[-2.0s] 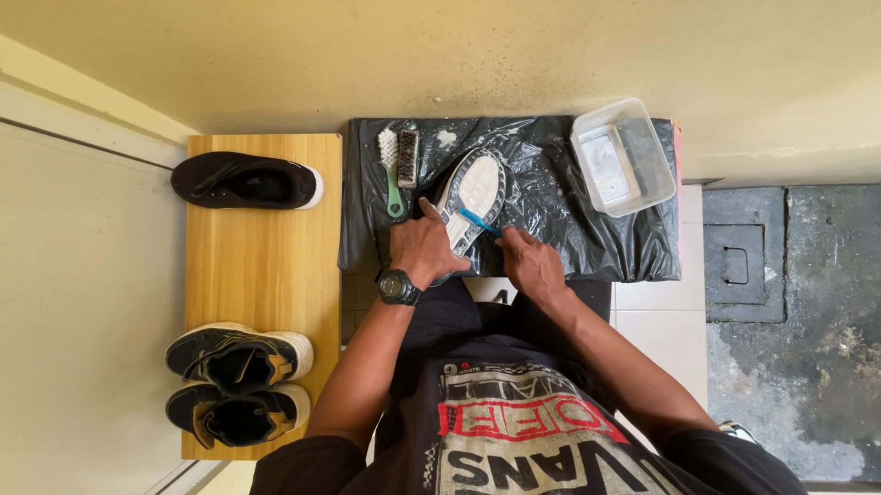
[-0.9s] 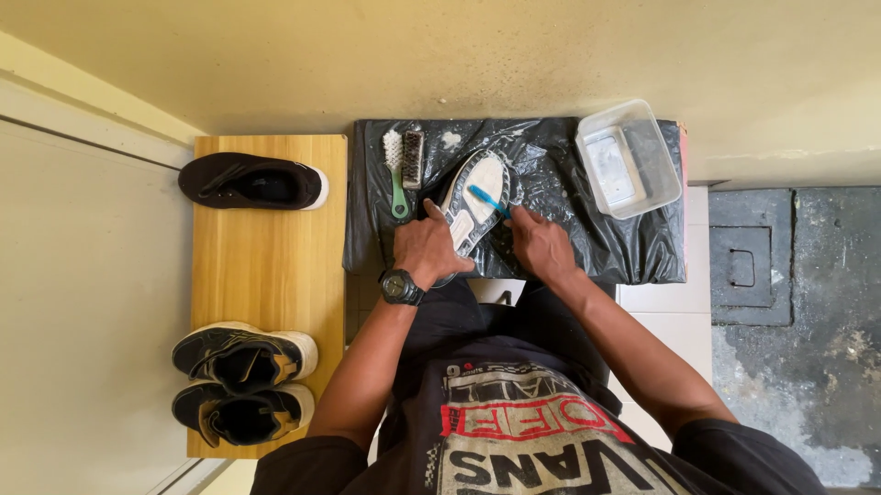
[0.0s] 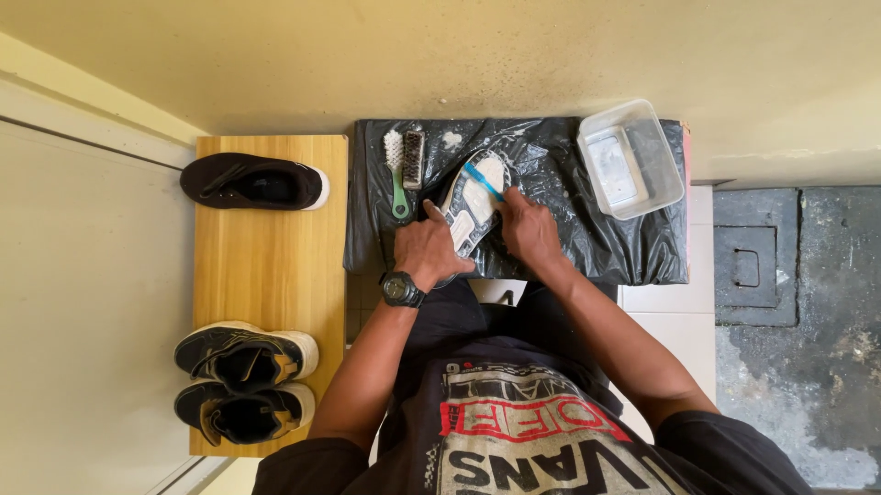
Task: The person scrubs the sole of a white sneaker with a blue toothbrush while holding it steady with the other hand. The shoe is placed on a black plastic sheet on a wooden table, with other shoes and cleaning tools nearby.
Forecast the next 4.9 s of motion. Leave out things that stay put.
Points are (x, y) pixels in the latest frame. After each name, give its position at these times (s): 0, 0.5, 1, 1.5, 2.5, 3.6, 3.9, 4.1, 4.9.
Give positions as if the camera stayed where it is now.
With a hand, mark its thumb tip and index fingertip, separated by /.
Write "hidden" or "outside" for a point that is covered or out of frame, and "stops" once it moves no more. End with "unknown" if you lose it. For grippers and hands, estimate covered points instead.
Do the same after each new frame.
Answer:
blue toothbrush: (486, 183) (503, 161) (469, 216) (491, 172) (468, 224) (499, 166) (475, 201) (469, 221) (511, 164)
right hand: (503, 208)/(506, 210) (511, 184)/(518, 189) (497, 233)/(500, 233) (503, 198)/(509, 199) (499, 240)/(500, 241) (506, 191)/(513, 195) (496, 218)/(502, 219) (498, 233)/(499, 234) (520, 188)/(527, 194)

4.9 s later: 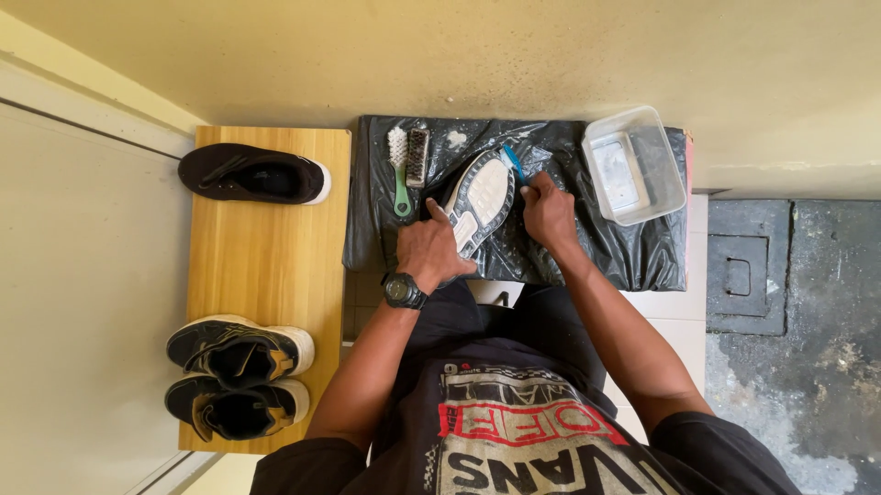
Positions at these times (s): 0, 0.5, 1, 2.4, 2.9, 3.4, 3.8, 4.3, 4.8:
blue toothbrush: (516, 165) (483, 191) (477, 212) (479, 217) (489, 183) (513, 163) (485, 193) (484, 220) (502, 171)
right hand: (524, 189)/(531, 195) (501, 209)/(506, 215) (502, 227)/(506, 229) (510, 233)/(507, 231) (507, 207)/(509, 207) (513, 192)/(521, 195) (502, 215)/(506, 213) (512, 232)/(510, 230) (514, 195)/(516, 200)

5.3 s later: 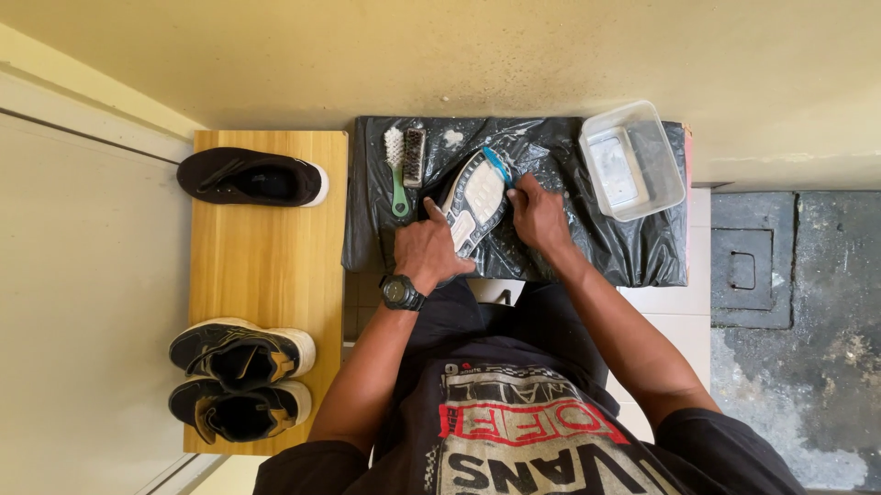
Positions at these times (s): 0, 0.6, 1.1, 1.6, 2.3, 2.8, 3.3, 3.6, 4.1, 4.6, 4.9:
blue toothbrush: (500, 166) (493, 227) (489, 217) (510, 169) (491, 215) (499, 231) (516, 176) (513, 168) (512, 226) (512, 224) (518, 186)
right hand: (509, 191)/(515, 197) (526, 236)/(525, 238) (513, 231)/(514, 231) (517, 195)/(521, 198) (513, 234)/(514, 229) (520, 253)/(522, 251) (527, 202)/(534, 204) (520, 193)/(528, 197) (520, 254)/(529, 258) (525, 251)/(533, 254) (527, 213)/(535, 218)

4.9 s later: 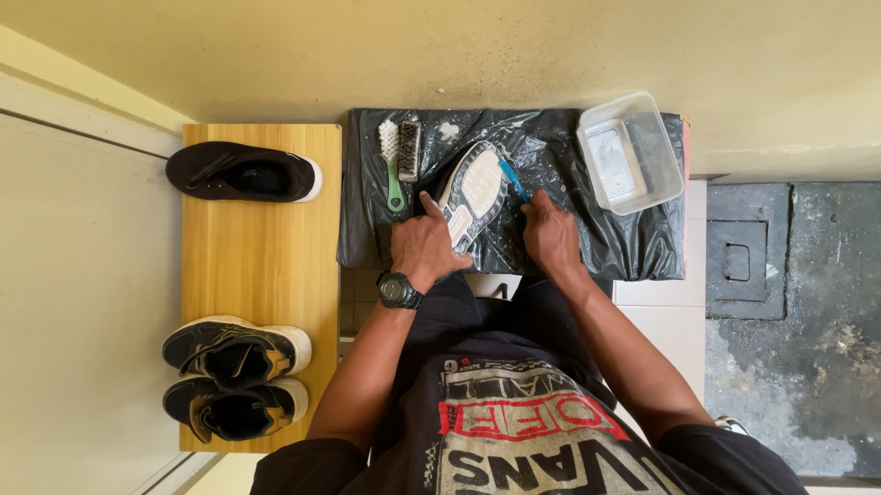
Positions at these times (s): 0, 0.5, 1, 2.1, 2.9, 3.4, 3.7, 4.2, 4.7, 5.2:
blue toothbrush: (515, 180) (514, 181) (496, 236) (512, 180) (495, 208) (508, 161) (496, 193) (484, 226) (504, 166) (493, 176)
right hand: (524, 207)/(532, 212) (520, 210)/(528, 214) (505, 263)/(512, 264) (516, 212)/(525, 216) (506, 234)/(514, 236) (514, 188)/(522, 190) (506, 220)/(515, 222) (504, 246)/(506, 244) (516, 191)/(522, 193) (506, 202)/(516, 203)

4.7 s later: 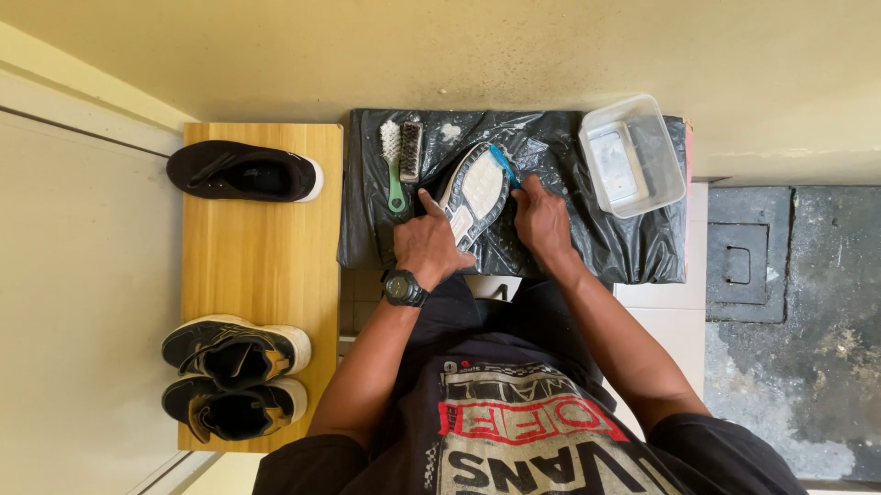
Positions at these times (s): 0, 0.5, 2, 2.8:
blue toothbrush: (505, 166) (494, 176) (500, 164) (476, 190)
right hand: (518, 192)/(523, 194) (508, 202)/(517, 204) (508, 190)/(516, 195) (494, 210)/(499, 208)

